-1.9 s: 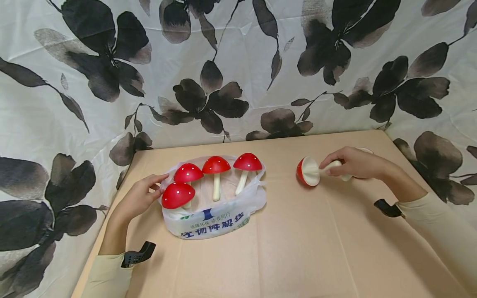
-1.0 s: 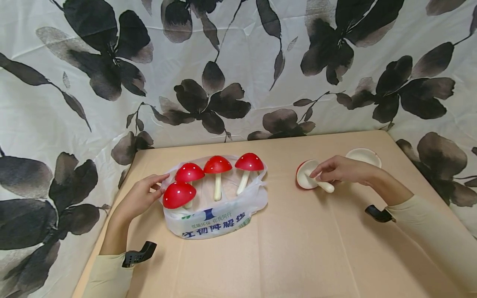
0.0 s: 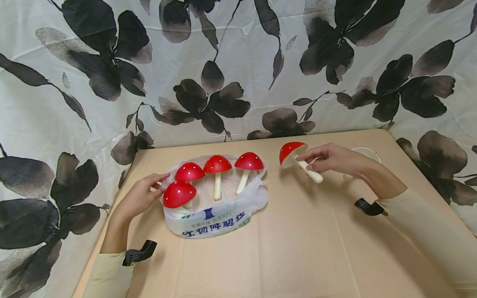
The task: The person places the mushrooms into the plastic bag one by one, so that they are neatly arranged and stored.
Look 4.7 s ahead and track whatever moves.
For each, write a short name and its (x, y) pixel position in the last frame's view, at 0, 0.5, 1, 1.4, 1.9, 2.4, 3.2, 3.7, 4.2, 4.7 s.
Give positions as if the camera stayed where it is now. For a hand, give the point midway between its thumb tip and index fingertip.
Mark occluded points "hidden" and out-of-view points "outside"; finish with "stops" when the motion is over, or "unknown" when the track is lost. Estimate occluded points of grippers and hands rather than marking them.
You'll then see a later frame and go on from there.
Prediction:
red-capped toy mushroom: (297, 158) (282, 150) (266, 142) (253, 144) (235, 151) (221, 159) (204, 169) (205, 176) (205, 182) (204, 182)
right hand: (302, 164) (287, 157) (270, 151) (257, 152) (238, 160) (223, 171) (206, 181) (207, 193) (219, 193) (208, 171)

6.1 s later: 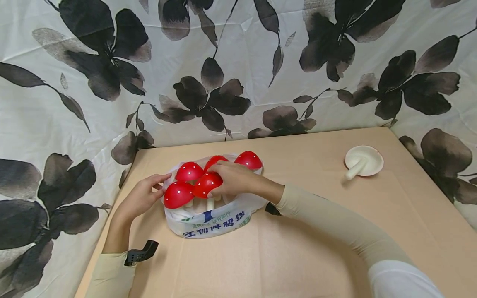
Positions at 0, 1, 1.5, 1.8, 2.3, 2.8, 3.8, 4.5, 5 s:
red-capped toy mushroom: (363, 162) (363, 162) (363, 162) (363, 162) (363, 162) (363, 162) (363, 162) (361, 167) (351, 163)
right hand: (207, 185) (217, 183) (238, 179) (252, 175) (278, 166) (301, 165) (360, 164) (359, 168) (350, 166)

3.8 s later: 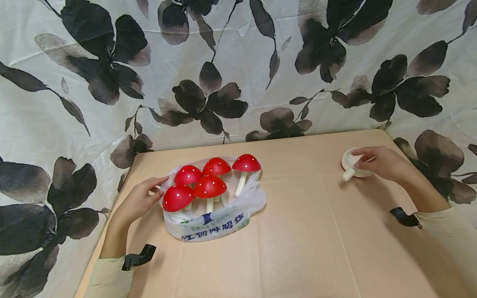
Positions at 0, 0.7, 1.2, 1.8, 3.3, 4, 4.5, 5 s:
red-capped toy mushroom: (359, 163) (356, 162) (346, 158) (331, 160) (315, 167) (313, 166) (304, 160) (290, 154)
right hand: (354, 160) (353, 164) (345, 162) (335, 162) (324, 164) (318, 167) (307, 162) (294, 158)

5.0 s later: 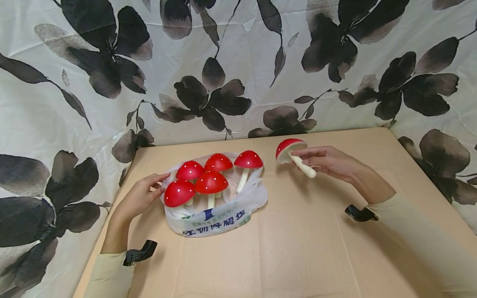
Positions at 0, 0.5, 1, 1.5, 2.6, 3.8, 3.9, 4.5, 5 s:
red-capped toy mushroom: (294, 155) (278, 151) (262, 154) (247, 157) (234, 170) (237, 172) (238, 173) (240, 180) (237, 184)
right hand: (297, 158) (281, 158) (264, 162) (249, 166) (240, 183) (236, 166) (238, 169) (242, 178) (241, 182)

